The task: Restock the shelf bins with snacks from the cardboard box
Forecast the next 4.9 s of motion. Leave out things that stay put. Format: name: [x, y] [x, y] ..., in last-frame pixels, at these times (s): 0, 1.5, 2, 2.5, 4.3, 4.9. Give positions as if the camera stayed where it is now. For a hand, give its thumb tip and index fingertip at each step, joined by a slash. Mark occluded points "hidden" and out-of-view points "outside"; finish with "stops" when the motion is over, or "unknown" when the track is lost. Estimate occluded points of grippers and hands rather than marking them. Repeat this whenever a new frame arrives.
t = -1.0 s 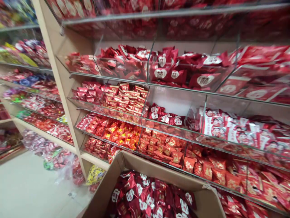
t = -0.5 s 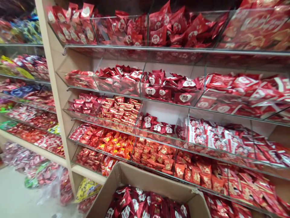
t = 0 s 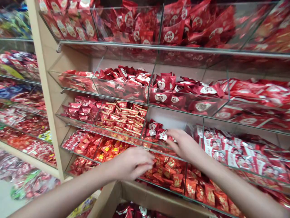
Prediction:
left hand: [150, 166]/[156, 168] [165, 141]/[164, 136] [157, 122]/[163, 122] [156, 122]/[161, 124] unknown
right hand: [168, 141]/[165, 137] [171, 131]/[167, 129] [152, 130]/[151, 127] unknown

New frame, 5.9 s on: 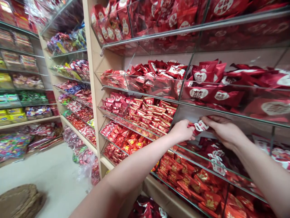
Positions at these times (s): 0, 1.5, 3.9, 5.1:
dark red snack packet with white heart label: [200, 127] [195, 122] hidden hidden
left hand: [194, 128]/[195, 128] [188, 119]/[191, 119] [186, 150]/[186, 137] [187, 116]/[186, 114]
right hand: [201, 118]/[202, 118] [203, 118]/[204, 118] [207, 140]/[203, 138] [190, 122]/[190, 120]

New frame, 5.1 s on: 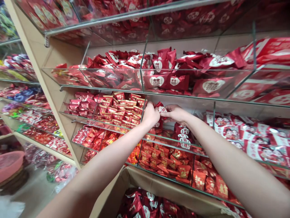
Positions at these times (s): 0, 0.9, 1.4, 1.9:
left hand: [156, 107]/[156, 106] [159, 130]/[159, 127] unknown
right hand: [159, 113]/[160, 111] [158, 127]/[159, 121] [179, 133]/[178, 130] [178, 140]/[176, 134]

